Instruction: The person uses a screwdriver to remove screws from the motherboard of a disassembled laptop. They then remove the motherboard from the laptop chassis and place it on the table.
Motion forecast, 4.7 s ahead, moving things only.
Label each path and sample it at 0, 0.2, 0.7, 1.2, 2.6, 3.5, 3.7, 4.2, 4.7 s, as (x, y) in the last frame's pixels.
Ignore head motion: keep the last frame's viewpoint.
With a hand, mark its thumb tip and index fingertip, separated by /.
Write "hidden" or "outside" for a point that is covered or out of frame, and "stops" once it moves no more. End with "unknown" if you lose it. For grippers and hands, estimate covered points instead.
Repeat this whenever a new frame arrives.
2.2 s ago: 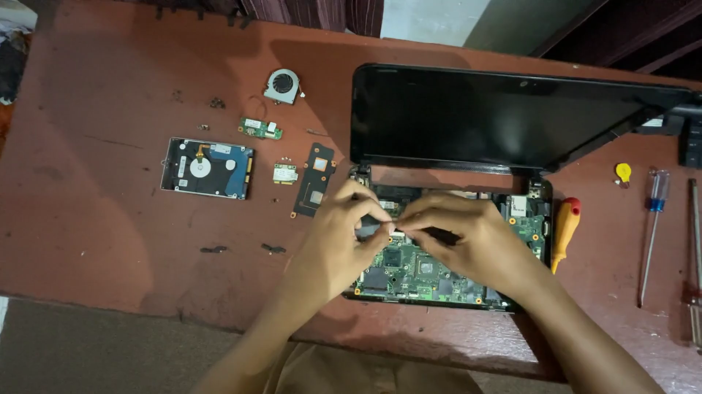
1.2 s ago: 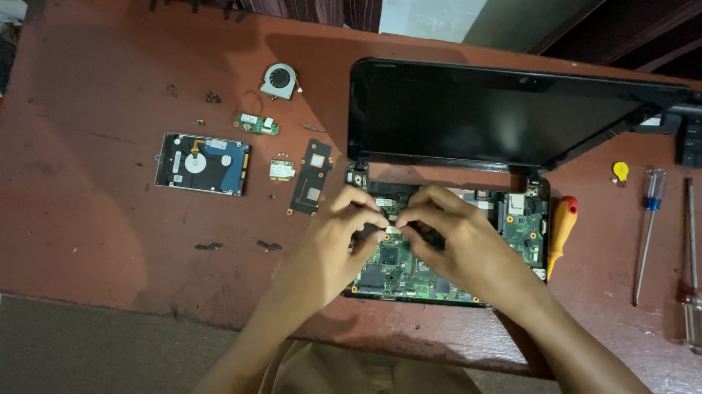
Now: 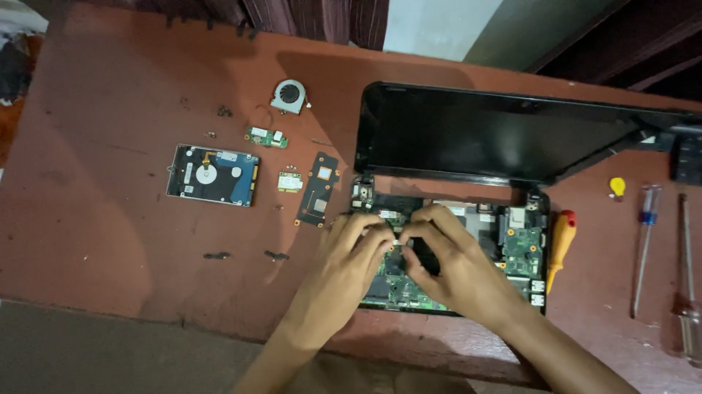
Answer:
yellow screwdriver with red cap: (562, 242) (562, 242) (562, 242) (638, 217) (455, 231) (435, 247) (425, 248) (435, 245) (465, 231)
left hand: (389, 249)/(389, 240) (389, 247)/(387, 234) (389, 247)/(388, 239) (379, 271)/(382, 256) (362, 289)/(371, 274) (369, 286)/(372, 263) (369, 283)/(372, 258) (264, 215)/(281, 196) (260, 202)/(270, 196)
right hand: (403, 253)/(401, 237) (446, 247)/(445, 225) (579, 248)/(589, 250) (616, 242)/(628, 223) (431, 252)/(418, 234) (448, 252)/(430, 221) (437, 249)/(422, 223) (436, 250)/(421, 221) (451, 245)/(449, 236)

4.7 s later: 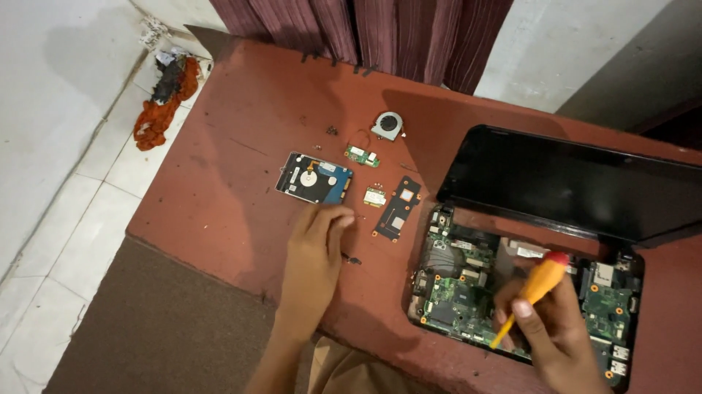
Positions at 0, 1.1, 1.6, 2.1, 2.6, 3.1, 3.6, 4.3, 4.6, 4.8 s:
yellow screwdriver with red cap: (539, 285) (598, 335) (602, 315) (565, 297) (596, 297) (598, 292) (579, 294) (593, 284) (608, 286) (627, 289)
tiny dark screw: hidden (473, 309) (483, 313) (461, 326) (489, 319) (493, 317) (479, 321) (493, 315) (499, 319) hidden
left hand: (343, 220)/(351, 216) (467, 310)/(469, 307) (475, 327)/(453, 264) (435, 334)/(435, 309) (435, 332)/(448, 298) (432, 301)/(439, 280) (436, 306)/(437, 289) (449, 311)/(473, 306) (461, 312)/(472, 294) (461, 310)/(464, 296)
right hand: (516, 298)/(515, 289) (527, 325)/(554, 319) (551, 316)/(564, 310) (515, 316)/(549, 270) (548, 303)/(596, 251) (552, 298)/(594, 249) (537, 301)/(581, 251) (556, 291)/(588, 246) (567, 294)/(603, 247) (592, 296)/(622, 245)

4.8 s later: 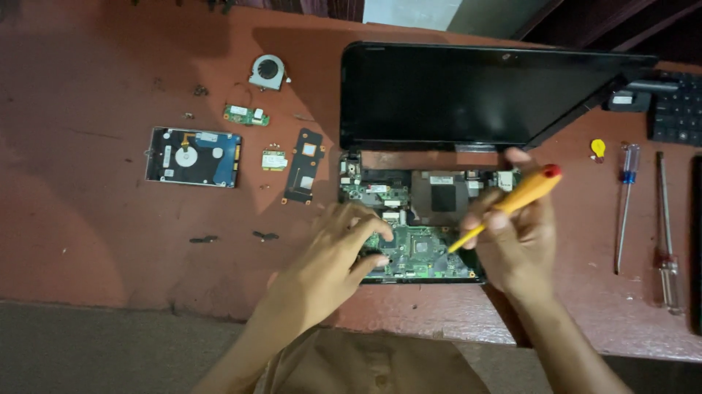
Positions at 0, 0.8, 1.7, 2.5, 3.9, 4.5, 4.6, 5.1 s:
yellow screwdriver with red cap: (518, 198) (588, 218) (565, 214) (578, 211) (455, 217) (407, 273) (407, 275) (392, 280)
left hand: (382, 259)/(383, 244) (378, 258)/(384, 224) (379, 260)/(390, 223) (380, 257)/(385, 215) (363, 272)/(387, 222) (362, 261)/(392, 216) (359, 258)/(392, 216) (355, 254)/(392, 222)
right hand: (490, 213)/(509, 155) (570, 236)/(601, 189) (553, 238)/(580, 193) (579, 232)/(586, 220) (438, 237)/(439, 229) (381, 283)/(386, 257) (377, 284)/(380, 271) (371, 285)/(377, 268)

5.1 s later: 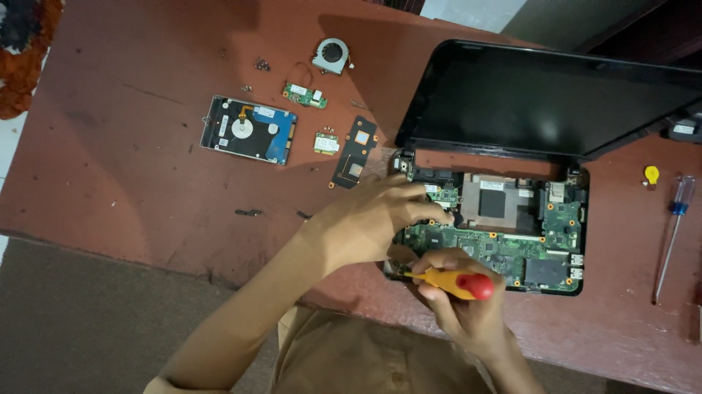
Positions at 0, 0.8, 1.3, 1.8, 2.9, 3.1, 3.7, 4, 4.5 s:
yellow screwdriver with red cap: (448, 281) (424, 300) (420, 323) (424, 324) (427, 330) (436, 334) (433, 324) (436, 330) (454, 328)
left hand: (402, 251)/(445, 224) (419, 258)/(451, 225) (431, 273)/(446, 224) (448, 275)/(452, 218) (402, 257)/(479, 249) (404, 233)/(465, 258) (411, 250)/(469, 259) (424, 235)/(504, 249) (432, 236)/(491, 256)
right hand: (425, 283)/(432, 267) (402, 303)/(403, 292) (409, 349)/(415, 301) (410, 348)/(420, 298) (429, 379)/(416, 305) (454, 385)/(432, 322) (435, 351)/(431, 325) (453, 365)/(415, 309) (448, 354)/(444, 305)

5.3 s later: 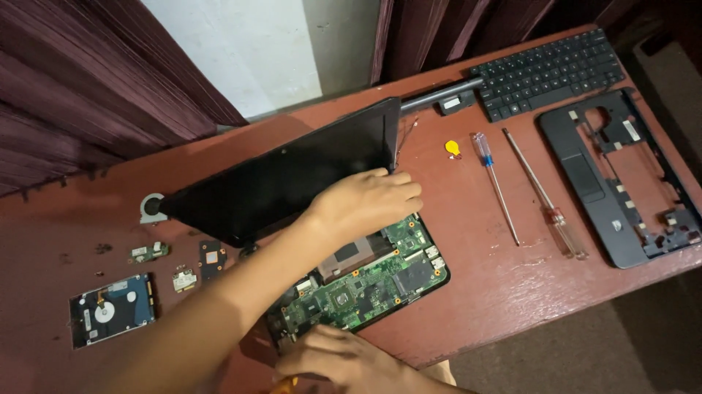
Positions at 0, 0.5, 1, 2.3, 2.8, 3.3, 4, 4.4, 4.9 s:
yellow screwdriver with red cap: (286, 384) outside outside outside (216, 373) (238, 356) (234, 357) (257, 318) (262, 304)
left hand: (387, 204)/(401, 211) (397, 203)/(400, 211) (372, 206)/(412, 202) (233, 375)/(242, 340) (260, 372)/(269, 353) (276, 375)/(272, 354) (253, 384)/(258, 368) (275, 385)/(261, 341) (259, 360)/(246, 330)
right hand: (295, 390)/(278, 372) outside/(257, 374) outside/(256, 379) outside (234, 376)/(205, 366) (252, 376)/(213, 332) (288, 369)/(255, 345) (252, 338)/(248, 327) (256, 319)/(251, 301)

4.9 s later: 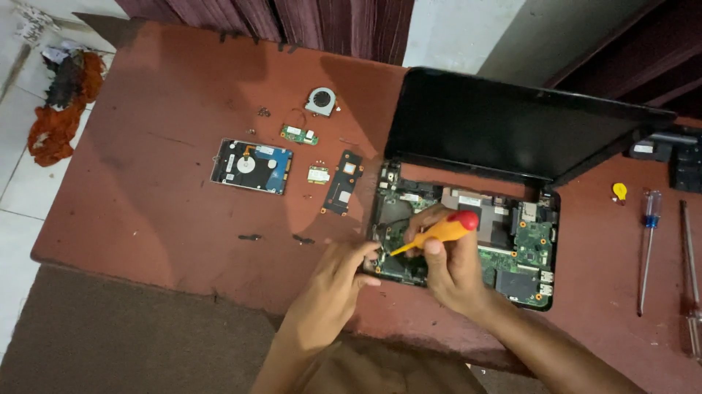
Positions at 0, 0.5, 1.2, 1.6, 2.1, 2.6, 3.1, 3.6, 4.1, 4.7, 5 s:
yellow screwdriver with red cap: (439, 233) (411, 261) (395, 270) (382, 283) (378, 274) (377, 275) (371, 259) (403, 235) (425, 223) (433, 213) (435, 209)
left hand: (368, 280)/(380, 250) (381, 283)/(374, 258) (371, 292)/(382, 262) (402, 303)/(389, 299) (392, 297)/(388, 283) (393, 303)/(383, 268) (364, 290)/(371, 244) (371, 289)/(372, 262) (371, 282)/(368, 278) (367, 279)/(358, 267) (365, 277)/(354, 264)
right hand: (431, 243)/(424, 226) (402, 272)/(396, 250) (389, 269)/(375, 260) (378, 308)/(379, 277) (374, 287)/(367, 269) (373, 291)/(361, 271) (373, 277)/(364, 256) (397, 255)/(382, 238) (435, 248)/(409, 230) (428, 225)/(414, 217) (429, 223)/(413, 215)

